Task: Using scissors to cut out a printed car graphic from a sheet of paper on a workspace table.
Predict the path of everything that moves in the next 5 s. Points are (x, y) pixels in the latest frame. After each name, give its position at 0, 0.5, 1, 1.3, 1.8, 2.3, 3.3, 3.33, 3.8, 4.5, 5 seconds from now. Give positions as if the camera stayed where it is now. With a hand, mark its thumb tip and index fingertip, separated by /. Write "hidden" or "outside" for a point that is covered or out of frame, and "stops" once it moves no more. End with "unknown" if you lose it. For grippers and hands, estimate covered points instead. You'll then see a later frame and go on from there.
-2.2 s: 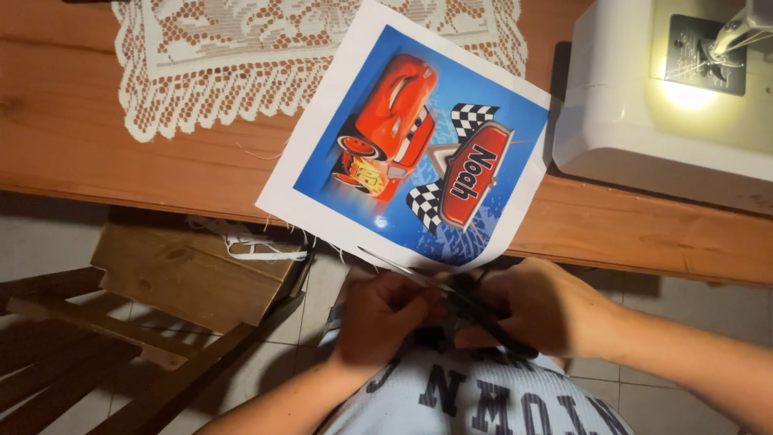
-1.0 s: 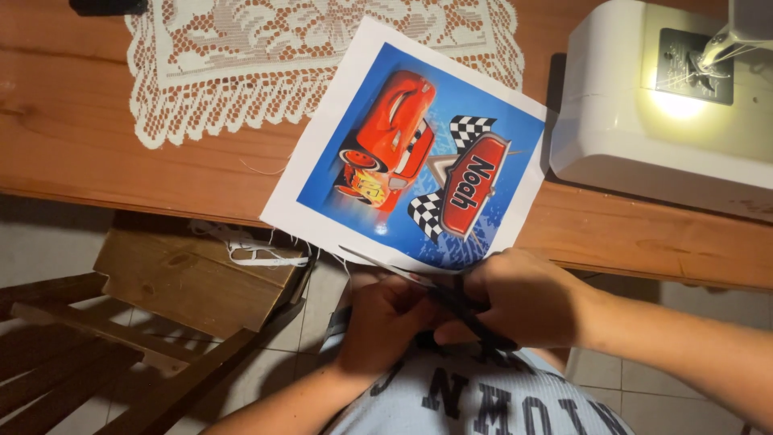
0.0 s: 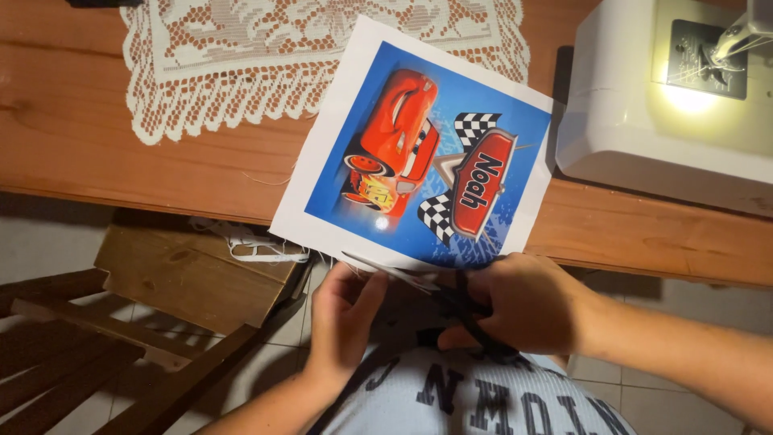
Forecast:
printed red car graphic sheet: (425, 157) (425, 159) (426, 161) (424, 163) (425, 165) (423, 165) (425, 167) (425, 167) (424, 169) (422, 171) (422, 175)
black-handled scissors: (437, 290) (430, 285) (415, 279) (408, 279) (396, 276) (383, 273) (361, 269) (361, 269) (352, 267) (338, 267) (344, 269)
left hand: (383, 274)/(386, 274) (388, 277)/(387, 290) (390, 280)/(389, 288) (391, 282)/(388, 289) (387, 286)/(387, 280) (390, 283)/(388, 282) (385, 287)/(387, 291) (385, 287)/(387, 289) (395, 301)/(389, 284) (392, 297)/(389, 274) (340, 259)/(347, 254)
right hand: (446, 343)/(492, 323) (437, 335)/(491, 318) (421, 336)/(473, 314) (417, 338)/(474, 311) (405, 331)/(464, 308) (394, 322)/(452, 301) (372, 322)/(429, 292) (373, 321)/(429, 292) (382, 302)/(420, 290) (343, 326)/(411, 293) (378, 313)/(413, 279)

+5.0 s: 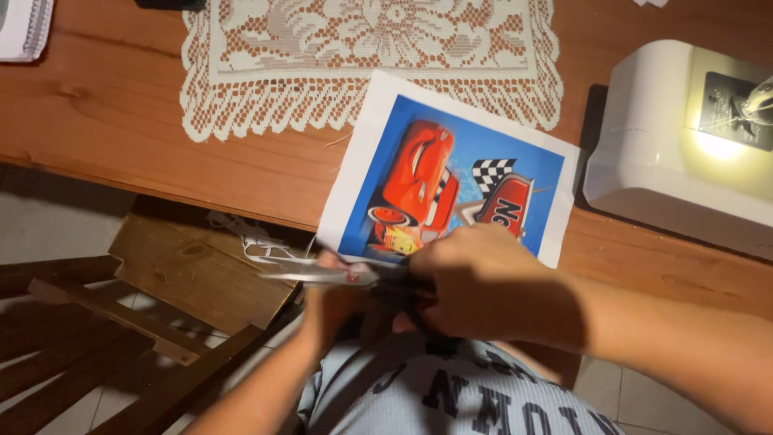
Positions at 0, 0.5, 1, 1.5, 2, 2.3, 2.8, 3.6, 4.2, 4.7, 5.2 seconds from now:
printed red car graphic sheet: (449, 193) (421, 125) (426, 108) (444, 118) (410, 119) (407, 116) (411, 131) (413, 139) (414, 141) (415, 143) (418, 147)
black-handled scissors: (372, 278) (417, 119) (479, 114) (388, 275) (497, 170) (523, 335) (471, 319) (471, 324) (472, 320) (469, 317) (467, 313)
left hand: (358, 268)/(365, 263) (221, 226)/(203, 216) (344, 264)/(357, 261) (334, 233)/(355, 251) (385, 248)/(401, 267) (396, 257)/(404, 267) (413, 284)/(416, 291) (425, 282)/(426, 297) (426, 287)/(431, 297) (431, 288)/(433, 296) (436, 300)/(434, 309)
right hand: (403, 324)/(438, 294) (460, 155)/(458, 99) (479, 165)/(515, 134) (408, 294)/(406, 239) (478, 219)/(496, 172) (537, 397)/(574, 369) (469, 368)/(510, 364) (470, 369)/(507, 367) (467, 370)/(439, 290) (466, 364)/(457, 327) (466, 359)/(505, 356)

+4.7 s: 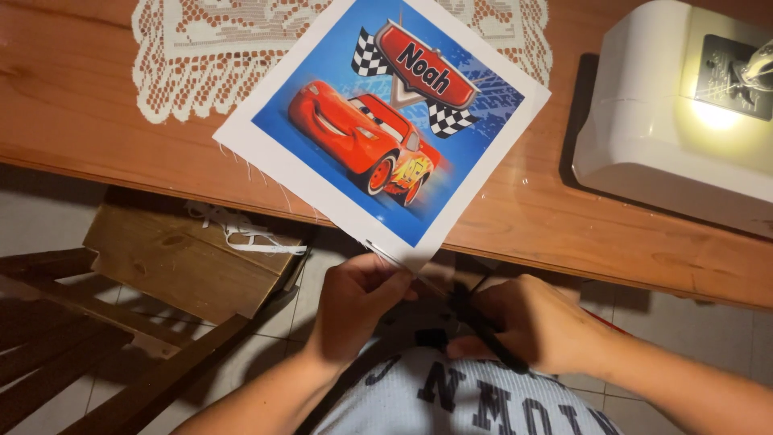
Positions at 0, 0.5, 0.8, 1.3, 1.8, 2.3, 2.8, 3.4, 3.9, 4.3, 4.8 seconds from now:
printed red car graphic sheet: (391, 118) (394, 123) (397, 126) (398, 130) (398, 133) (398, 134) (400, 137) (399, 141) stops
black-handled scissors: (452, 301) (449, 297) (442, 293) (436, 292) (435, 289) (428, 287) (431, 287) (426, 286) (417, 283) (412, 281) (405, 276)
left hand: (411, 273)/(414, 281) (417, 285)/(415, 294) (421, 292)/(424, 289) (424, 294)/(421, 297) (385, 280)/(387, 282) (382, 269)/(381, 283) (390, 272)/(390, 284) (400, 279)/(398, 287) (397, 289)/(399, 290) stops
right hand: (448, 350)/(440, 311) (448, 344)/(488, 340) (443, 348)/(493, 336) (436, 348)/(487, 333) (440, 339)/(457, 332) (431, 343)/(474, 332) (440, 335)/(481, 331) (433, 334)/(477, 331) (424, 342)/(474, 323) (417, 338)/(478, 314) (415, 330)/(461, 321)

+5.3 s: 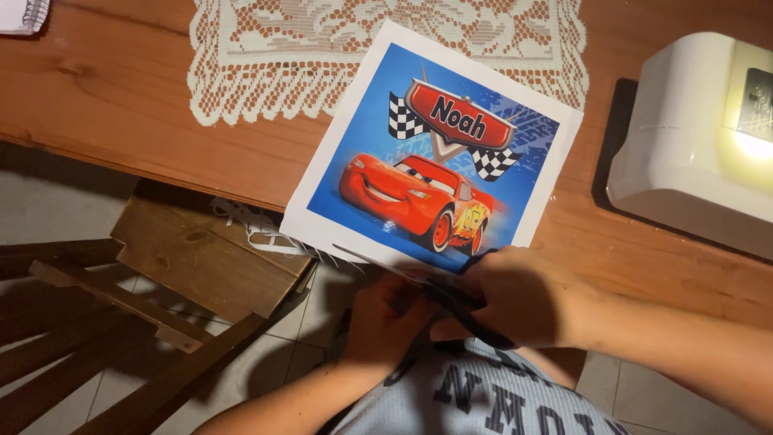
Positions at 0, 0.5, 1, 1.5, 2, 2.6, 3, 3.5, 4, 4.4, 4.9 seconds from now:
printed red car graphic sheet: (434, 161) (431, 164) (427, 165) (427, 168) (428, 168) (426, 172) (429, 172) (429, 172) (430, 175) (427, 176) (421, 168)
black-handled scissors: (426, 284) (411, 277) (396, 274) (383, 273) (373, 268) (363, 269) (354, 264) (348, 260) (338, 258) (336, 256) (411, 166)
left hand: (434, 299)/(437, 286) (434, 295)/(443, 284) (434, 302)/(446, 290) (435, 307)/(431, 310) (428, 300)/(425, 287) (410, 300)/(402, 291) (403, 304)/(393, 296) (395, 306)/(383, 301) (382, 311)/(368, 307) (375, 311)/(362, 308) (335, 252)/(320, 248)
right hand: (437, 334)/(485, 325) (421, 332)/(478, 316) (405, 331)/(464, 309) (392, 335)/(455, 303) (399, 308)/(435, 308) (397, 309)/(423, 306) (384, 301)/(416, 303) (378, 297)/(407, 297) (370, 299)/(398, 295) (365, 295)/(394, 297) (445, 214)/(459, 186)

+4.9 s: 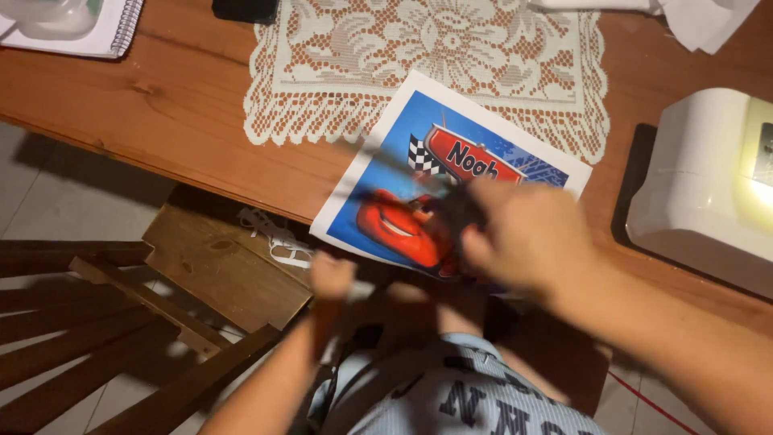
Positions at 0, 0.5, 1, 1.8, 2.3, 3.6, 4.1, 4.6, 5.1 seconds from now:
printed red car graphic sheet: (447, 193) (472, 136) (465, 148) (475, 152) (479, 148) (470, 157) (460, 165) stops
black-handled scissors: (437, 191) (500, 96) (545, 91) (508, 203) (503, 204) (508, 209) (500, 214) stops
left hand: (350, 269)/(337, 264) (319, 238)/(251, 222) (400, 245)/(422, 239) (462, 184)/(466, 179) (467, 198)/(469, 195) (454, 202)/(456, 196) (464, 210)/(458, 205) (462, 212)/(454, 210) (471, 215)/(453, 218)
right hand: (468, 237)/(482, 212) (507, 149)/(523, 115) (511, 140)/(532, 140) (505, 252)/(535, 221) (505, 252)/(542, 222) (518, 242)/(561, 232) (530, 243)/(563, 230) (519, 256)/(565, 229) (518, 252)/(564, 225)

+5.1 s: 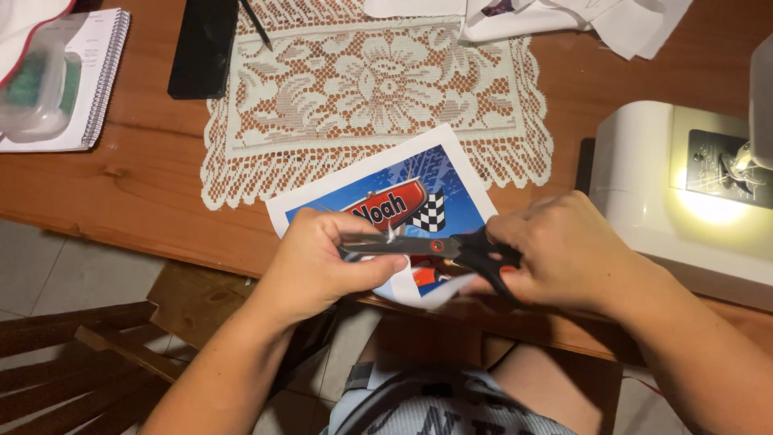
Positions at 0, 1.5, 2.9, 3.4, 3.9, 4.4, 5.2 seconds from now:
printed red car graphic sheet: (386, 221) (387, 179) (376, 207) (375, 211) (377, 215) (375, 214) (389, 167)
black-handled scissors: (448, 248) (451, 238) (447, 249) (448, 252) (449, 255) (450, 243) (465, 185)
left hand: (405, 263)/(388, 269) (369, 279)/(375, 275) (374, 265)/(368, 262) (380, 271)/(370, 270) (388, 272)/(382, 267) (389, 270)/(387, 263) (357, 300)/(347, 207)
right hand: (469, 291)/(514, 257) (456, 292)/(494, 255) (462, 288)/(513, 257) (467, 289)/(517, 256) (468, 288)/(517, 257) (466, 285)/(514, 258) (461, 228)/(502, 211)

